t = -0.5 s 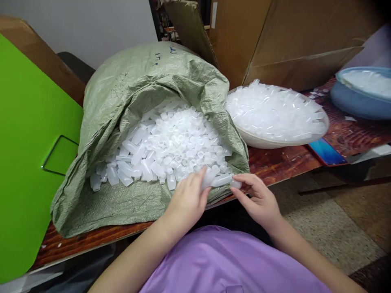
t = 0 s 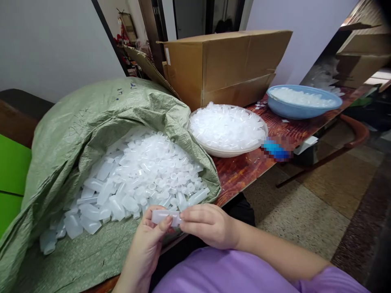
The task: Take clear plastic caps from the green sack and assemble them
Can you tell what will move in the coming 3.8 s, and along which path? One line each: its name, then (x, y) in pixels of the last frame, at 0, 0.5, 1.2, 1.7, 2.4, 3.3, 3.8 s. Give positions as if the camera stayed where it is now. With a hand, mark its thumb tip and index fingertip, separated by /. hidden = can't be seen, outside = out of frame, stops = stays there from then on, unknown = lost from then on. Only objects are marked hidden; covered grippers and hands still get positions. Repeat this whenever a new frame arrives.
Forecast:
translucent plastic tube: (164, 217) (163, 237) (177, 274) (168, 272) (183, 260) (163, 239) (142, 273)
small clear plastic cap: (178, 218) (180, 228) (196, 270) (187, 258) hidden hidden hidden
translucent plastic tube: (164, 219) (164, 219) (164, 219) (164, 219) (164, 219) (166, 222) (161, 261)
small clear plastic cap: hidden hidden (173, 221) (173, 221) (173, 221) (183, 219) (168, 257)
left hand: (173, 216)/(163, 215) (173, 240)/(174, 228) (184, 289)/(190, 264) (179, 286)/(182, 270) (186, 256)/(183, 258) (158, 241)/(163, 218) (164, 277)/(171, 253)
right hand: (190, 231)/(180, 229) (176, 231)/(180, 230) (189, 251)/(184, 250) (186, 273)/(183, 251) (182, 255)/(194, 255) (185, 224)/(183, 214) (188, 257)/(173, 265)

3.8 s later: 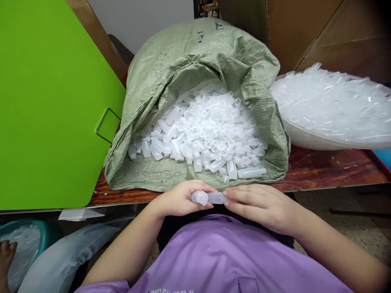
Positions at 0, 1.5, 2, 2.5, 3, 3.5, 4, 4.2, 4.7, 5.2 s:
translucent plastic tube: (199, 197) (202, 195) (205, 203) (209, 209) (211, 208) (211, 201) (223, 175) (228, 169) (211, 179) (209, 192)
translucent plastic tube: (214, 198) (212, 214) (216, 213) (217, 216) (219, 220) (220, 199) hidden hidden hidden (215, 183)
small clear plastic cap: (225, 198) (231, 207) (231, 213) (228, 216) hidden hidden hidden hidden hidden hidden
left hand: (214, 209)/(220, 197) (214, 217)/(216, 217) (218, 230)/(215, 218) (217, 231)/(218, 218) (221, 242)/(215, 232) (212, 203)/(216, 192) (214, 177)/(217, 172) (217, 169)/(218, 165) (205, 181)/(209, 166) (212, 185)/(213, 174)
right hand: (241, 208)/(225, 206) (235, 210)/(227, 204) (232, 221)/(223, 202) (230, 223)/(227, 216) (225, 232)/(226, 214) (230, 196)/(225, 186) (233, 185)/(227, 181) (234, 182)/(233, 179) (228, 180)/(234, 176) (226, 183)/(220, 168)

